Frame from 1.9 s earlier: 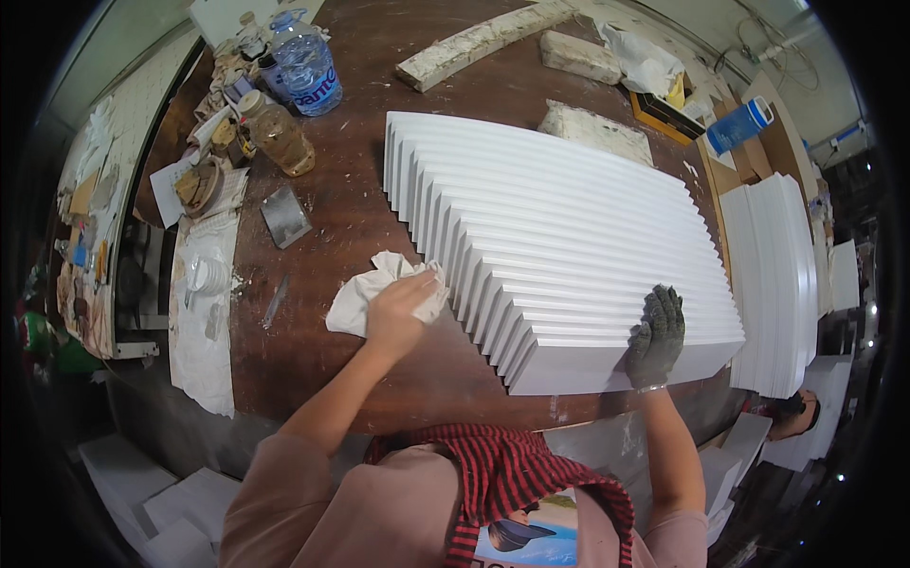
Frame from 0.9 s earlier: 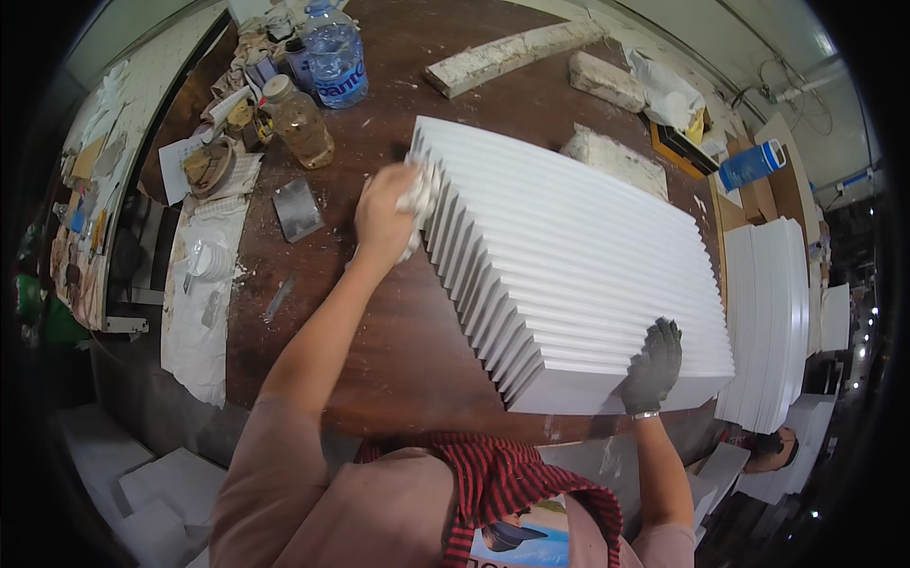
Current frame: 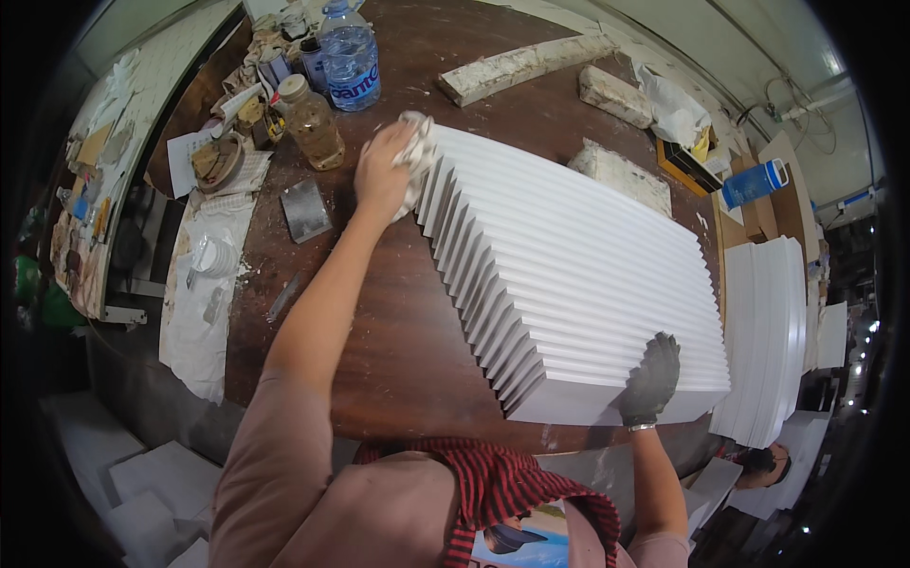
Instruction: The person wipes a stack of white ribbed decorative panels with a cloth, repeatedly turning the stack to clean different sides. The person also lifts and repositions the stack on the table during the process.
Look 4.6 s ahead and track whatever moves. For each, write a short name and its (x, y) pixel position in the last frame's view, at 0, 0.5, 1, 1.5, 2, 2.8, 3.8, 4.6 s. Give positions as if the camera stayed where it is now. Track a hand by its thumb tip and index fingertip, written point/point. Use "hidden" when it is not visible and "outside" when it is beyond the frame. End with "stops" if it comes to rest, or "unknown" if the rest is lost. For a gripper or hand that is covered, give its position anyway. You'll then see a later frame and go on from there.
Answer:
off-white wiping cloth: (412, 156) (426, 148) (404, 152) (412, 241) (417, 303) (454, 328) (491, 315) (493, 368)
left hand: (400, 169)/(413, 141) (408, 136)/(420, 119) (411, 124)/(415, 124) (422, 223)/(423, 207) (442, 279)/(450, 258) (462, 316)/(461, 287) (479, 345)/(480, 322) (481, 383)/(491, 356)

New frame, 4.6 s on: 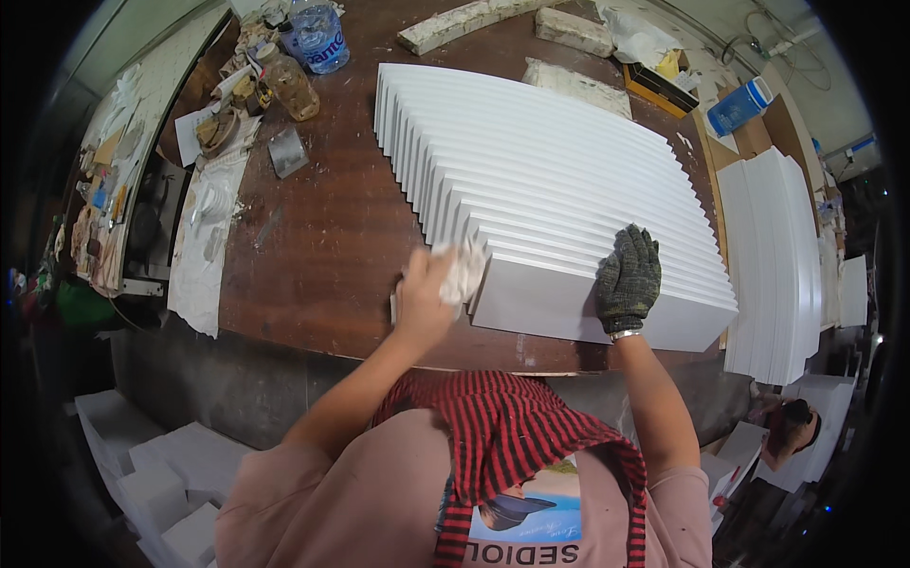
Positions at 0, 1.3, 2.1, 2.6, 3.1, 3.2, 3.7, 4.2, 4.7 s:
off-white wiping cloth: (458, 274) (512, 251) (429, 205) (413, 189) (364, 221) (339, 207) (389, 191) (396, 209) (374, 222)
left hand: (447, 291)/(453, 260) (535, 289)/(548, 272) (415, 246)/(429, 216) (411, 210)/(412, 178) (360, 238)/(353, 231) (315, 212)/(320, 219) (355, 158)/(360, 147) (414, 201)/(415, 170) (425, 218)/(434, 182)

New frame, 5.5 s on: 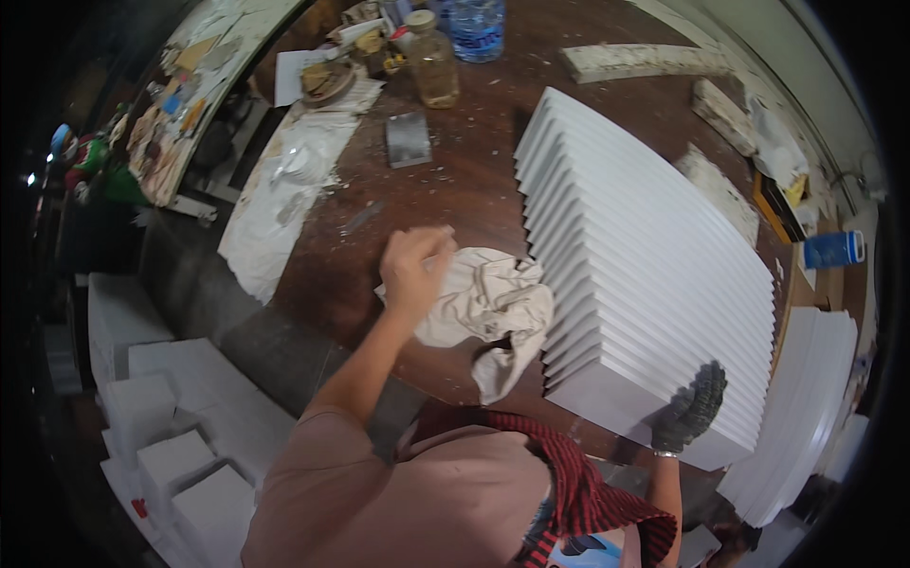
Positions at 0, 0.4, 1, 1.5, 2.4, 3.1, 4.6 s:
off-white wiping cloth: (483, 305) (483, 305) (483, 305) (483, 305) (483, 305) (483, 305) (507, 317)
small grey scraper blade: (290, 207) (288, 207) (286, 208) (563, 259) (560, 256) (541, 262) (293, 203)
left hand: (441, 250)/(441, 238) (295, 215)/(286, 198) (298, 207)/(287, 186) (540, 272)/(552, 245) (531, 273)/(545, 250) (526, 271)/(537, 249) (496, 319)/(523, 292)

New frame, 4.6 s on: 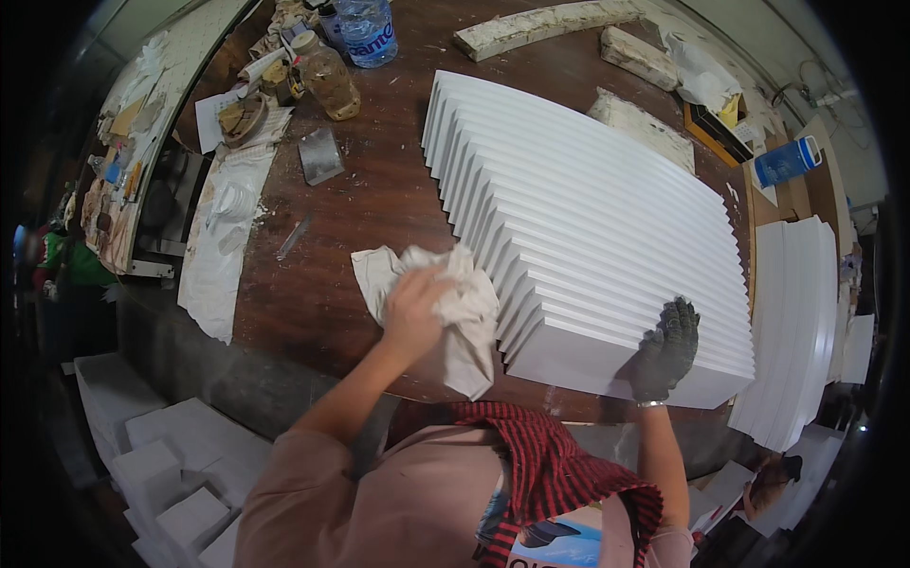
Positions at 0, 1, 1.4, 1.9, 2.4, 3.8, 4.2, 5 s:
off-white wiping cloth: (444, 301) (460, 233) (452, 211) (431, 177) (413, 193) (353, 178) (448, 282) (371, 186)
left hand: (439, 307)/(456, 274) (455, 260)/(467, 227) (452, 239)/(463, 206) (444, 209)/(461, 175) (432, 198)/(448, 178) (394, 199)/(396, 166) (437, 258)/(444, 236) (384, 220)/(383, 195)

